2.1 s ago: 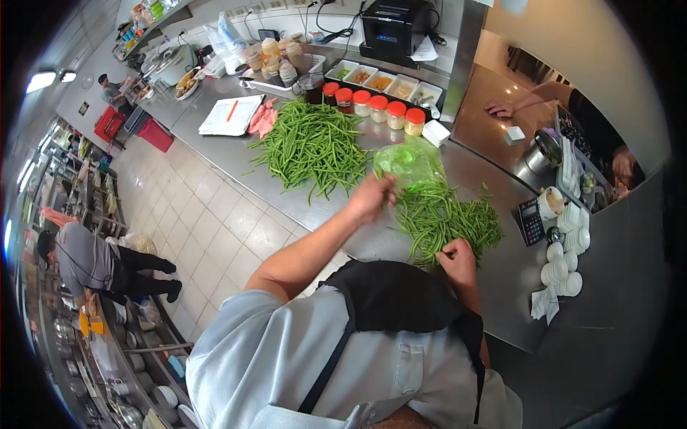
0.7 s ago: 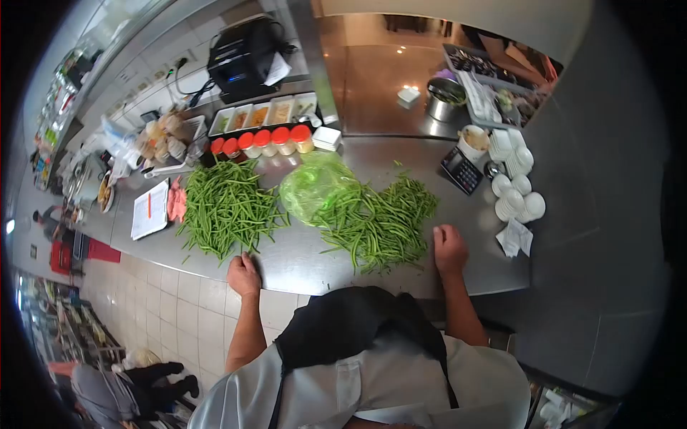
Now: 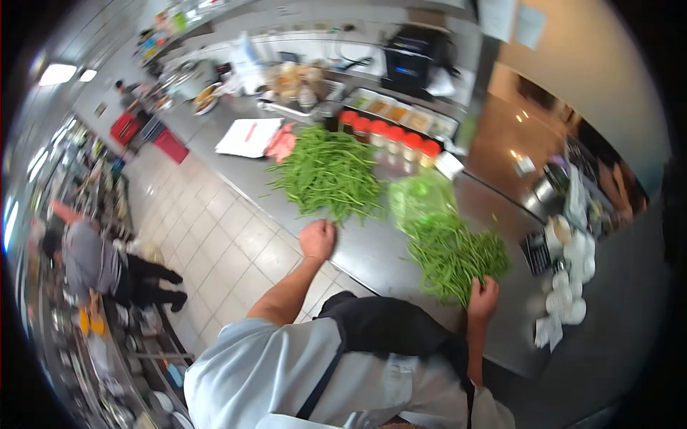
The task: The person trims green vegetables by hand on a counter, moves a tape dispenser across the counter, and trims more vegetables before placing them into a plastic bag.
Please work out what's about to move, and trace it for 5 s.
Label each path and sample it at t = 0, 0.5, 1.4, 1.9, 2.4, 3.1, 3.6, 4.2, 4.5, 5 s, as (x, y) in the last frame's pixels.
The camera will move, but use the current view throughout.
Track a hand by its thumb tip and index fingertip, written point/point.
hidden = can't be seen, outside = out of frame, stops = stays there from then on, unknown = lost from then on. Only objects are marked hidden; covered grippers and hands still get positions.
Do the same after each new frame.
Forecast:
red tape dispenser: hidden hidden (228, 86) (228, 86) (228, 86) (230, 81) (232, 79) (228, 83) (222, 88) (212, 106)
left hand: (331, 223)/(325, 232) (307, 263)/(302, 269) (222, 270)/(224, 272) (205, 153)/(207, 154) (216, 123)/(216, 124) (228, 95)/(222, 91) (228, 86)/(224, 85) (225, 90)/(222, 90) (221, 96)/(217, 95) (211, 115)/(206, 115)
right hand: (476, 280)/(486, 277) (391, 255)/(393, 253) (301, 229)/(308, 233) (317, 229)/(320, 233) (348, 245)/(353, 254) (286, 205)/(291, 214) (284, 199)/(289, 209) (290, 201)/(297, 211) (297, 210)/(305, 220) (306, 226)/(315, 238)

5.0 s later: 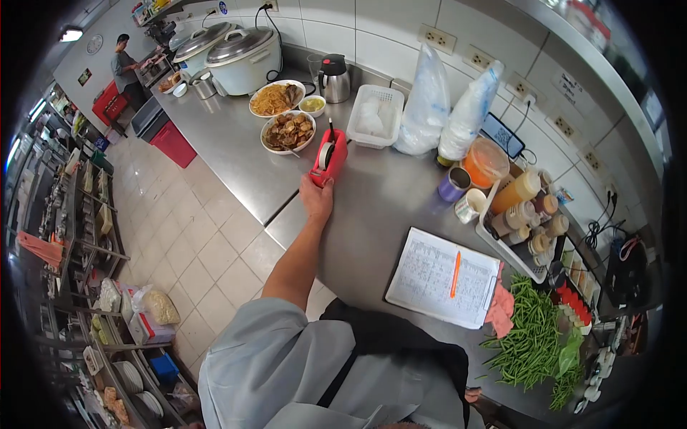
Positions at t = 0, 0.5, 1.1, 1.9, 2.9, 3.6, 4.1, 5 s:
red tape dispenser: (328, 157) (341, 261) (342, 272) (417, 386) (598, 347) (600, 334) (609, 323) (609, 323)
left hand: (330, 181)/(314, 175) (339, 289)/(320, 278) (331, 288)/(317, 279) (391, 393)/(391, 382) (598, 348)/(596, 342) (599, 336)/(597, 327) (548, 417)/(559, 414) (572, 410)/(575, 407)
right hand: (483, 375)/(483, 379) (476, 381)/(476, 383) (439, 412)/(429, 415) outside outside outside (561, 416)/(564, 415) (576, 410)/(577, 410)

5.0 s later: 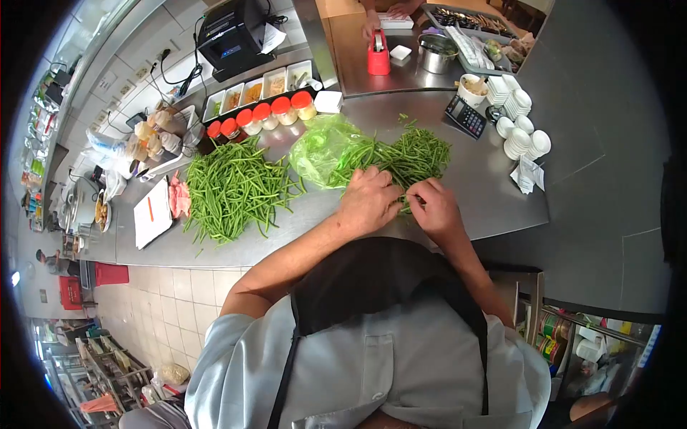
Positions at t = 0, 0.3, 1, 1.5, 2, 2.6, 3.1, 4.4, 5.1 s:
handful of green beans: hidden hidden (359, 181) (366, 203) (360, 203) (373, 199) (384, 195) (329, 205) (342, 208)
left hand: (394, 204)/(400, 193) (375, 196)/(379, 196) (342, 177)/(354, 175) (354, 194)/(364, 196) (366, 192)/(368, 194) (377, 193)/(377, 186) (382, 200)/(378, 193) (334, 191)/(343, 191) (347, 201)/(354, 201)
right hand: (412, 197)/(414, 194) (388, 190)/(389, 190) (379, 192)/(378, 187) (380, 217)/(382, 215) (414, 185)/(415, 184) (413, 188)/(415, 186) (399, 193)/(402, 190) (364, 178)/(366, 179) (391, 164)/(392, 158)

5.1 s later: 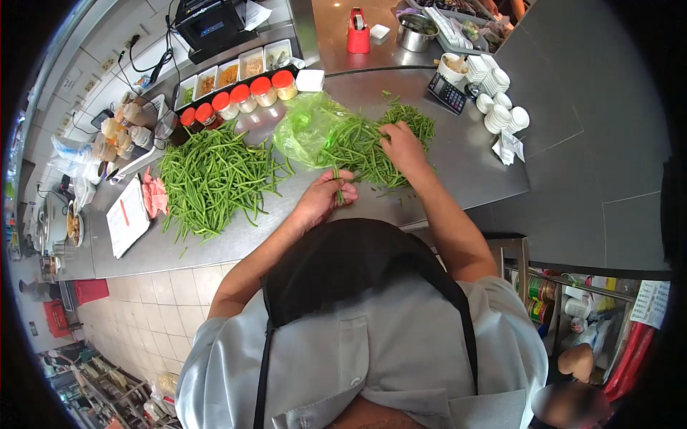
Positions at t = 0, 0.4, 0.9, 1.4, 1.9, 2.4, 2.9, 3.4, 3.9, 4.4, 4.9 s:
handful of green beans: (338, 187) (359, 158) (388, 164) (338, 160) (349, 178) (347, 183) (371, 155) (351, 151) (344, 162) (376, 162) (375, 166)
left hand: (342, 179)/(350, 178) (366, 164)/(367, 156) (387, 167)/(383, 162) (336, 152)/(342, 153) (345, 167)/(352, 168) (342, 168)/(350, 168) (375, 159)/(372, 150) (353, 144)/(360, 147) (339, 147)/(349, 150) (378, 165)/(377, 153) (376, 169)/(377, 162)
right hand: (383, 140)/(383, 134) (392, 150)/(392, 147) (392, 157)/(391, 157) (378, 159)/(374, 153) (373, 191)/(371, 188) (379, 167)/(381, 163) (387, 153)/(390, 152) (389, 157)/(384, 149) (391, 158)/(390, 154) (388, 165)/(390, 162) (387, 165)/(386, 164)

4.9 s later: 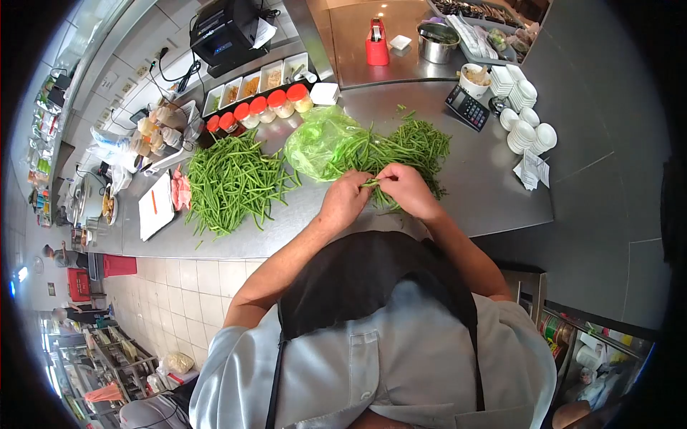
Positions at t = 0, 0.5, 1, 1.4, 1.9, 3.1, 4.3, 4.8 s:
handful of green beans: (369, 183) (346, 174) (348, 184) (341, 197) (342, 169) (348, 174) (327, 194) (351, 175)
left hand: (370, 187)/(372, 180) (347, 168)/(355, 170) (351, 177)/(361, 180) (332, 180)/(345, 184) (350, 170)/(351, 166) (343, 164)/(352, 164) (320, 173)/(328, 177) (350, 175)/(351, 171)
right hand: (382, 183)/(380, 182) (387, 178)/(387, 171) (381, 168)/(383, 167) (372, 133)/(373, 131) (376, 157)/(379, 154) (379, 180)/(376, 175) (368, 155)/(372, 152) (367, 176)/(370, 172)

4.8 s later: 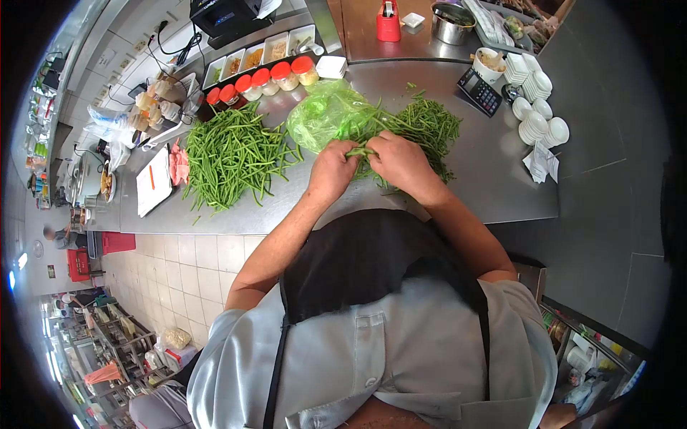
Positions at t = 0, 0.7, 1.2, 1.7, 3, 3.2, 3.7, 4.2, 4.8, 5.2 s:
handful of green beans: (356, 152) (329, 150) (365, 154) (361, 161) (321, 189) (309, 193) (312, 201) (316, 174) (337, 161) (326, 160)
left hand: (356, 153)/(356, 149) (341, 154)/(341, 145) (360, 161)/(364, 146) (362, 165)/(360, 158) (331, 185)/(334, 189) (309, 179)/(313, 180) (318, 186)/(320, 192) (326, 174)/(327, 178) (342, 168)/(343, 164) (338, 163)/(340, 164)
right hand: (374, 154)/(376, 150) (383, 152)/(387, 150) (387, 153)/(388, 150) (390, 154)/(390, 152) (372, 172)/(372, 175) (368, 167)/(377, 164) (341, 177)/(348, 174) (344, 175)/(349, 170) (354, 160)/(356, 158) (360, 154)/(364, 161)

